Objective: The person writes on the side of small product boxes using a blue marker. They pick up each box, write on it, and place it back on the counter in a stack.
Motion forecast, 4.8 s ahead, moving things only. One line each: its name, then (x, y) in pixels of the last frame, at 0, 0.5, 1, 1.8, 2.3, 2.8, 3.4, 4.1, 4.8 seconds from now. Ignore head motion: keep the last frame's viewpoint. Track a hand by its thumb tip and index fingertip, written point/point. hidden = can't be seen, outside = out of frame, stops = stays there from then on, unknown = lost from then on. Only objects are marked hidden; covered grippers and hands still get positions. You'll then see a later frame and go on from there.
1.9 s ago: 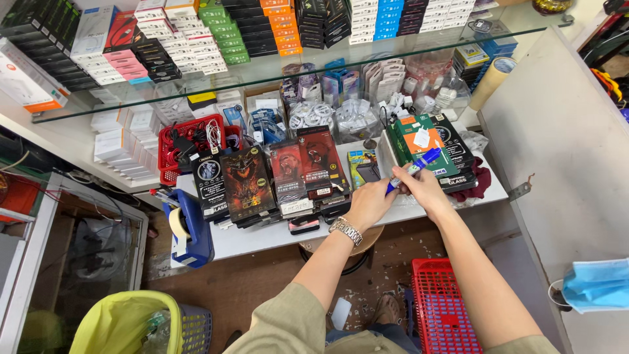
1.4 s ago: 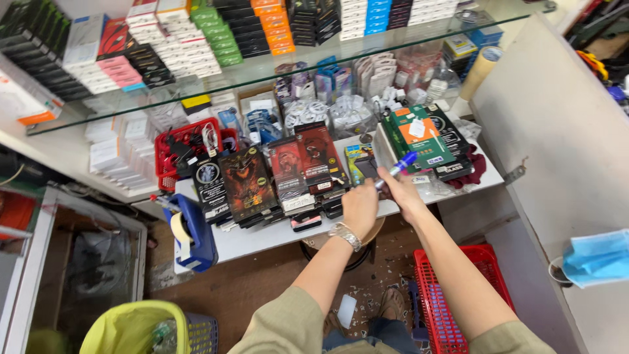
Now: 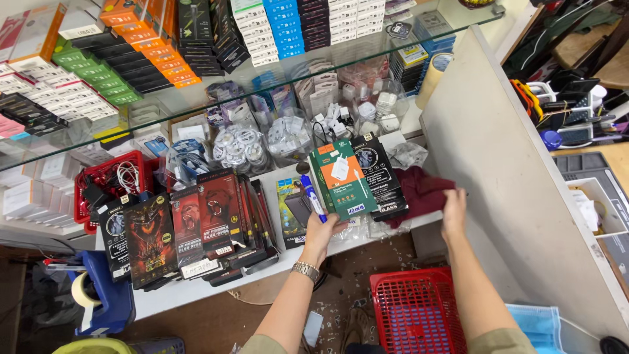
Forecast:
blue marker pen: (313, 196) (314, 195) (314, 197) (311, 194) (314, 190) (313, 193) (316, 191) (315, 190) (311, 167)
blue marker cap: (322, 217) (324, 214) (324, 215) (323, 211) (324, 210) (321, 210) (323, 210) (323, 211) (319, 187)
maroon cloth: (421, 192) (432, 186) (435, 165) (408, 208) (397, 210) (392, 211) (408, 210) (408, 208) (410, 205)
green and orange charger box: (345, 179) (345, 179) (345, 179) (346, 174) (346, 170) (344, 169) (348, 176) (345, 176) (349, 163)
left hand: (335, 217)/(331, 211) (336, 217)/(331, 209) (337, 217)/(331, 213) (337, 208)/(331, 206) (337, 208)/(332, 204) (330, 208)/(328, 203) (337, 210)/(332, 207) (336, 211)/(331, 211) (334, 185)/(329, 184)
right hand: (445, 189)/(445, 187) (467, 169)/(469, 167) (462, 148)/(462, 139) (369, 225)/(375, 211) (343, 218)/(348, 204) (345, 239)/(345, 227) (376, 225)/(382, 214) (371, 200)/(377, 191) (387, 185)/(387, 178)

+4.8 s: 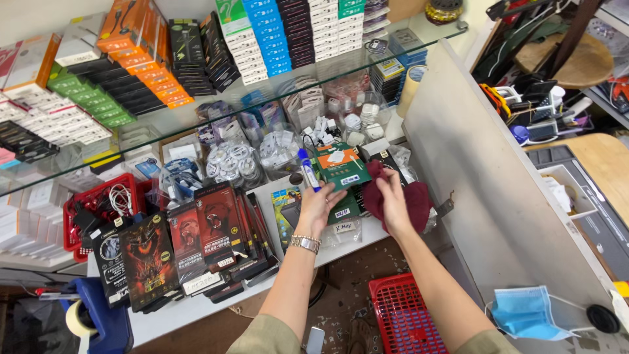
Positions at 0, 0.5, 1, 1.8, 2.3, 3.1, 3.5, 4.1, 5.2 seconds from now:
blue marker pen: (309, 169) (320, 193) (261, 211) (220, 268) (257, 248) (246, 249) (247, 246) (234, 260) (231, 262)
blue marker cap: (316, 188) (323, 215) (260, 238) (215, 292) (214, 320) (184, 261) (189, 251) stops
maroon cloth: (403, 202) (397, 200) (390, 207) stops
green and orange charger box: (343, 165) (342, 181) (332, 185) stops
dark red and black screen protector box: (220, 224) (220, 224) (220, 224) (220, 224) (220, 224) (223, 220) (222, 219) (227, 214) (229, 214)
left hand: (332, 185)/(326, 185) (334, 217)/(329, 218) (271, 231)/(268, 236) (227, 292)/(227, 306) (215, 317)/(222, 334) (197, 254)/(196, 255) (211, 240)/(210, 241) (203, 238)/(208, 234) (209, 239)/(212, 236)
right hand: (381, 180)/(380, 174) (377, 182)/(387, 165) (276, 210)/(278, 197) (210, 268)/(213, 280) (246, 236)/(246, 249) (234, 249)/(238, 240) (235, 242)/(236, 231) (210, 258)/(215, 255) (207, 262)/(213, 258)

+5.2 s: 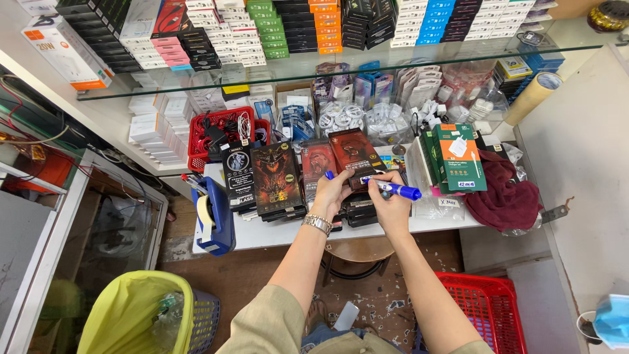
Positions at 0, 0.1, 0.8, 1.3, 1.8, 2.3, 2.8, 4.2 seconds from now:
right hand: (370, 183)/(375, 181) (371, 182)/(376, 181) (374, 180)/(379, 180) (376, 179)/(381, 178) (380, 178)/(385, 178) (382, 177)/(386, 177) (371, 182)/(376, 182) (373, 183)/(377, 183)

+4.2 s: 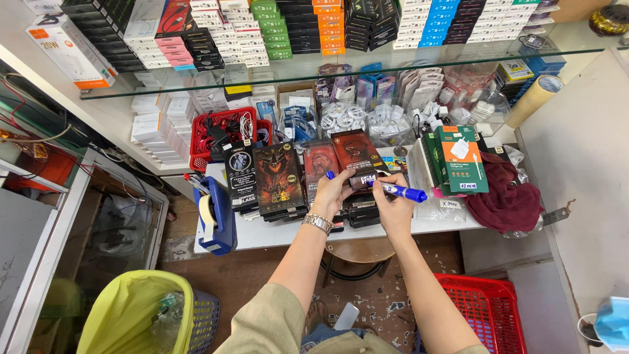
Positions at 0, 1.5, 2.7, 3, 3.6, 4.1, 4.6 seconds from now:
blue marker pen: (400, 191) (409, 188) (408, 187) (422, 183) (442, 166) (437, 173) (430, 156)
blue marker cap: (330, 174) (331, 174) (331, 174) (329, 173) (362, 164) (331, 177) (317, 175)
dark red and black screen protector box: (359, 158) (359, 159) (360, 158) (359, 158) (404, 151) (414, 165) (399, 140)
left hand: (352, 170)/(352, 170) (352, 170)/(352, 168) (352, 170)/(352, 168) (350, 170)/(350, 168) (383, 166)/(374, 166) (346, 178)/(339, 177) (333, 174)/(326, 176)
right hand: (375, 184)/(379, 184) (382, 179)/(386, 180) (383, 179)/(388, 180) (399, 172)/(402, 171) (420, 162)/(426, 154) (421, 174)/(428, 165) (411, 152)/(418, 144)

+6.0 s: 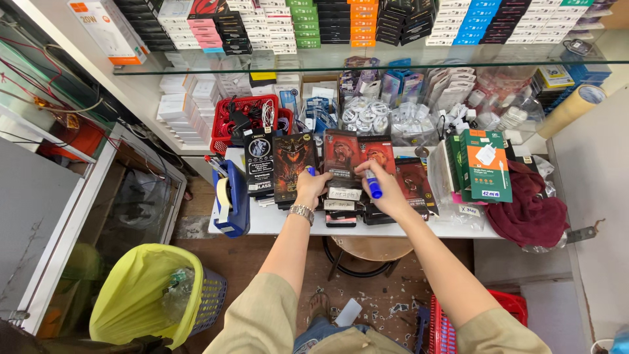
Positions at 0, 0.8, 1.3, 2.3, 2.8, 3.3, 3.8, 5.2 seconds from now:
blue marker pen: (372, 183) (426, 188) (410, 198) (407, 201) (411, 198) (415, 197) (414, 197) (422, 194)
blue marker cap: (311, 170) (340, 171) stops
red screen protector box with wide white label: (342, 165) (374, 162) stops
left hand: (332, 175)/(321, 175) (362, 168)/(352, 173) stops
right hand: (363, 181)/(360, 170) (404, 176)/(403, 170) (387, 192)/(390, 191) (385, 194)/(389, 194) (387, 192)/(390, 192) (392, 190)/(395, 192) (391, 189)/(393, 191) (401, 187)/(403, 189)

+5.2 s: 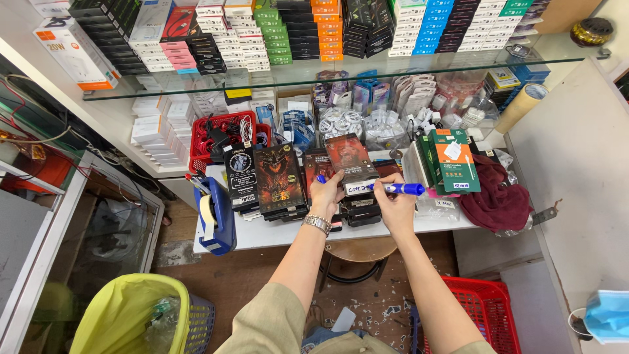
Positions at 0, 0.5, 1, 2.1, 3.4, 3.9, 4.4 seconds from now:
blue marker pen: (397, 188) (402, 188) (403, 187) (410, 185) (420, 173) (393, 155) (335, 181)
blue marker cap: (321, 179) (322, 179) (322, 180) (321, 179) (380, 173) (314, 168) (304, 182)
red screen protector box with wide white label: (351, 164) (351, 164) (353, 164) (353, 164) (403, 173) (398, 183) (398, 183)
left hand: (343, 172)/(333, 178) (343, 172)/(335, 176) (343, 173)/(333, 178) (343, 173)/(331, 178) (395, 173)/(387, 179) (326, 163)/(321, 171) (317, 183)/(304, 185)
right hand: (377, 183)/(379, 185) (380, 181)/(383, 185) (382, 182)/(385, 184) (386, 179)/(390, 181) (410, 177)/(413, 166) (378, 151)/(379, 146) (333, 181)/(327, 171)

